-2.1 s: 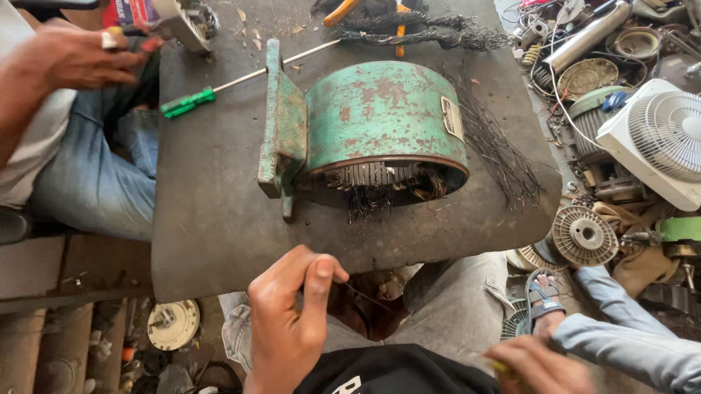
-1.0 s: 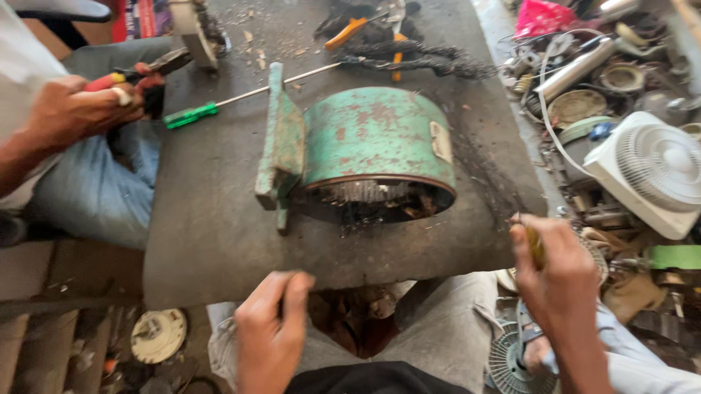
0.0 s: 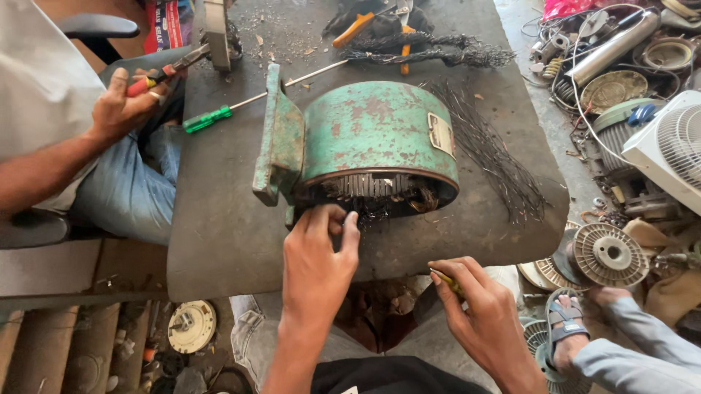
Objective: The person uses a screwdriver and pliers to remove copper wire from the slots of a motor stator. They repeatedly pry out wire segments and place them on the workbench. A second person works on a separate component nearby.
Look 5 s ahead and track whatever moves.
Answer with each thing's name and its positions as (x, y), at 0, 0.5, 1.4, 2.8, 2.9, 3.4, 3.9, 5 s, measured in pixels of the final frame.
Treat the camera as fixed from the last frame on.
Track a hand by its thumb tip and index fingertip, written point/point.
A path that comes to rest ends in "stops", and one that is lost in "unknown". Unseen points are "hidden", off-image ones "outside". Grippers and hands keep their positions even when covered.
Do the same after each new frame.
small yellow screwdriver: (449, 282) (439, 283) (359, 217) (382, 237) (377, 236) (378, 229) (384, 236) (376, 220)
left hand: (351, 218)/(341, 216) (359, 204)/(354, 203) (350, 213)/(352, 202) (355, 223)/(353, 223) stops
right hand: (437, 279)/(436, 264) (429, 284)/(424, 266) (359, 213)/(359, 193) (369, 236)/(369, 213) (365, 238)/(362, 212) (374, 222)/(372, 212) (368, 226)/(370, 214) (385, 226)/(380, 218)

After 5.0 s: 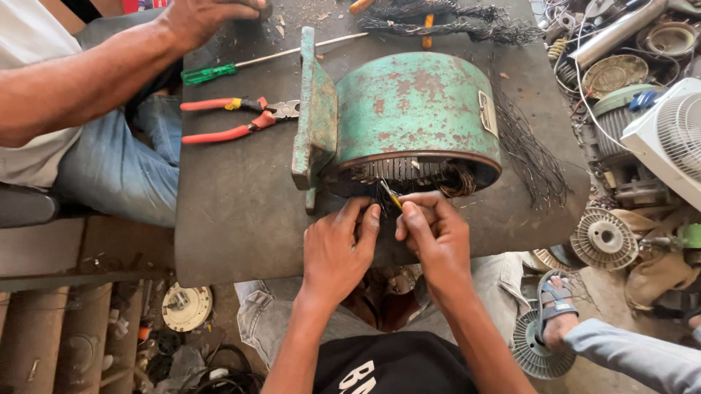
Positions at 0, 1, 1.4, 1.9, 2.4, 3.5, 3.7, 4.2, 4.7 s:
small yellow screwdriver: (399, 204) (429, 219) (431, 220) (431, 219) (425, 218) (425, 216) (426, 214) (428, 268) hidden
thin dark wire strand: hidden hidden hidden hidden (392, 203) (389, 206) (386, 205) (390, 207) (393, 236)
left hand: (376, 210)/(370, 208) (380, 214)/(372, 189) (386, 202)/(391, 187) (387, 203)/(391, 191) (385, 204)/(388, 194) (387, 206)/(381, 210) (379, 206)/(373, 214) (382, 208)/(373, 215) (407, 273)/(396, 297)
right hand: (409, 210)/(402, 201) (401, 209)/(405, 199) (404, 210)/(406, 202) (402, 212)/(406, 199) (402, 211)/(404, 200) (395, 216)/(397, 199) (399, 214)/(401, 196) (406, 249)/(413, 245) (419, 354)/(420, 352)

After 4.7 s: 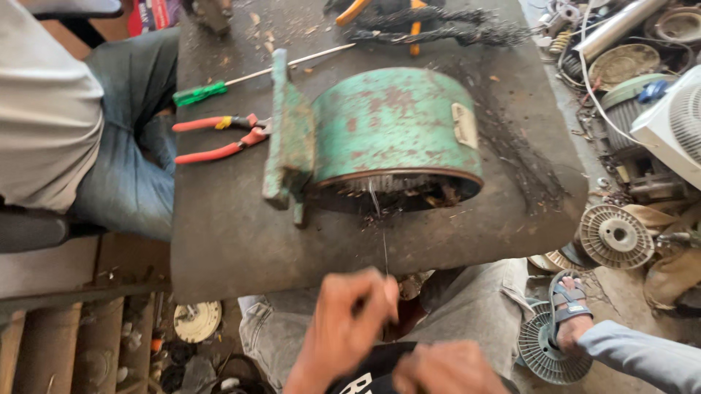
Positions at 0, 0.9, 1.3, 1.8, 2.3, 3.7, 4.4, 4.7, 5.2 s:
small yellow screwdriver: hidden hidden (595, 222) (584, 216) (542, 267) hidden (343, 289) (276, 304) (286, 299)
thin dark wire strand: (384, 250) (495, 220) (545, 206) (529, 200) hidden hidden hidden hidden hidden
left hand: (394, 290)/(385, 313) (203, 259)/(234, 280) (314, 286)/(323, 303) (334, 277)/(334, 280) (372, 221)/(367, 233) (380, 199)/(379, 198) (329, 313)/(323, 268) (233, 286)/(264, 284) (252, 168)/(232, 157)
right hand: (418, 368)/(419, 366) (641, 361)/(650, 357) (577, 215)/(586, 213) (556, 212)/(571, 206) (519, 253)/(529, 239) (378, 208)/(382, 186) (339, 297)/(363, 239) (308, 331)/(337, 253) (365, 349)/(357, 325)

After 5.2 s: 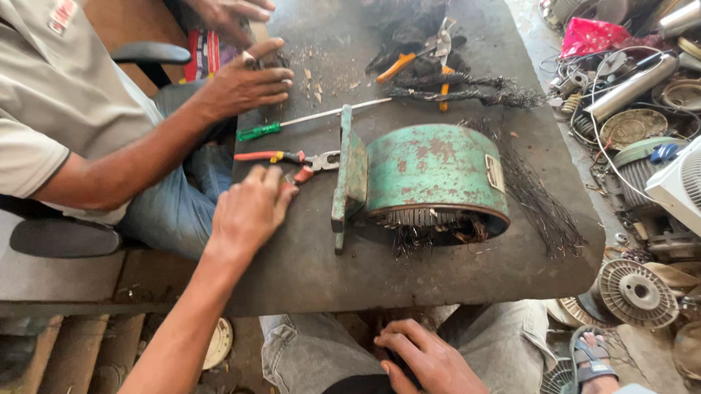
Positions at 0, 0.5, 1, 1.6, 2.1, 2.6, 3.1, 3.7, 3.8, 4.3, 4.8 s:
small yellow screwdriver: (325, 302) (333, 300) (340, 297) (395, 233) (395, 230) (393, 236) (398, 228) (393, 236) (393, 234) (394, 235) (383, 325)
red-handled pliers: (290, 165) (263, 302) (427, 302) (438, 279) (434, 274) (421, 272) (441, 273) (424, 263) (425, 262) (435, 268) (426, 312)
thin dark wire strand: hidden hidden hidden hidden hidden hidden hidden (397, 218) (399, 215) (402, 217) (392, 237)
left hand: (295, 188)/(278, 178) (213, 347)/(221, 355) (359, 285)/(356, 280) (403, 230)/(399, 218) (401, 228)/(397, 216) (398, 234)/(396, 220) (401, 225)/(401, 211) (400, 227)/(398, 212) (399, 230)/(397, 215) (398, 229)/(397, 217) (396, 291)/(393, 289)
right hand: (386, 364)/(379, 340) (341, 380)/(340, 322) (424, 353)/(418, 297) (439, 328)/(411, 293) (444, 323)/(420, 305) (421, 325)/(407, 313) (460, 317)/(449, 303) (430, 305)/(424, 291) (431, 316)/(417, 305) (442, 311)/(427, 294) (442, 366)/(426, 324)

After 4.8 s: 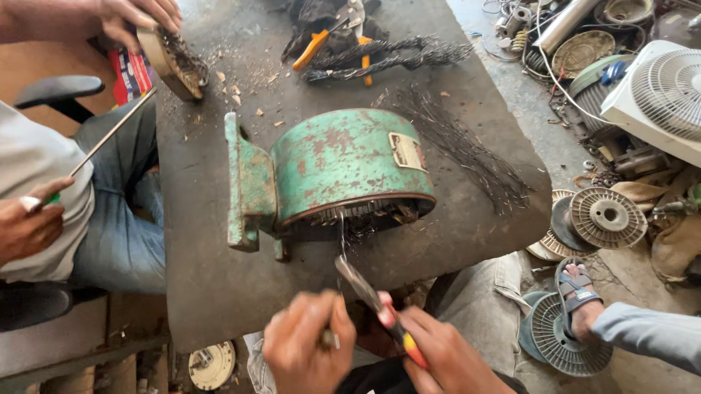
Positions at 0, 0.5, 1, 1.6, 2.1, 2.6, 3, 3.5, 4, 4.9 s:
small yellow screwdriver: (329, 338) (328, 345) (328, 353) (327, 373) (324, 360) outside (301, 355) (353, 295) (385, 266) (388, 258)
red-handled pliers: (383, 309) (424, 393) outside (555, 179) (592, 189) (246, 314) (201, 277) (220, 279) stops
thin dark wire strand: (343, 235) (371, 316) (418, 256) (482, 175) hidden hidden hidden hidden hidden hidden
left hand: (339, 300)/(335, 298) (332, 383)/(331, 376) (351, 333)/(354, 340) (344, 349)/(343, 356) (341, 340)/(342, 343) outside/(265, 369) (249, 378)/(265, 351) (337, 279)/(317, 255) (342, 242)/(333, 248) (340, 221)/(340, 243)
right hand: (413, 357)/(389, 318) (452, 387)/(441, 381) (581, 364)/(572, 340) (596, 200)/(571, 172) (643, 234)/(609, 197) (284, 328)/(281, 307) (224, 310)/(225, 285) (354, 305)/(347, 288) (390, 275)/(388, 263) (384, 268)/(389, 254)

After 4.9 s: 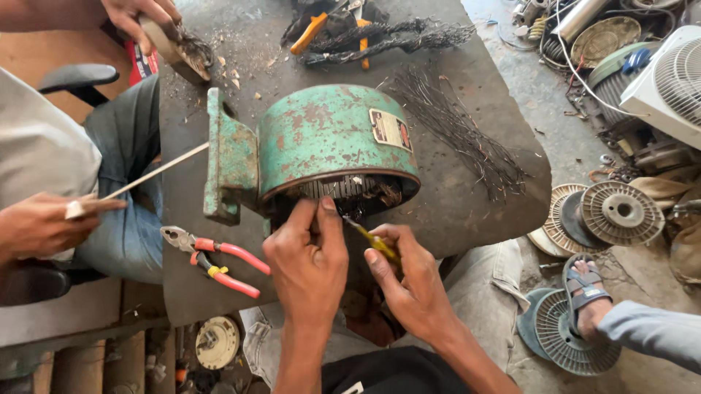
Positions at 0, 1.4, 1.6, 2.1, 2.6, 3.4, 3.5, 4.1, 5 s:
small yellow screwdriver: (378, 244) (439, 387) (445, 385) (416, 375) (466, 324) (549, 240) (526, 204) (521, 239) (433, 315)
thin dark wire strand: hidden (401, 316) (377, 328) (372, 323) (327, 308) (503, 202) (485, 181) hidden hidden
left hand: (326, 203)/(326, 226) (383, 284)/(381, 308) (346, 277)/(335, 312) (355, 304)/(359, 312) (277, 275)/(289, 293) (263, 255)/(277, 272) (287, 266)/(297, 293) (322, 236)/(317, 228) (364, 300)/(367, 307)
right hand: (373, 253)/(380, 241) (437, 390)/(438, 379) (435, 382)/(437, 371) (407, 366)/(410, 355) outside/(477, 392) (548, 242)/(545, 225) (527, 211)/(522, 195) (497, 221)/(498, 212) (396, 304)/(396, 299)

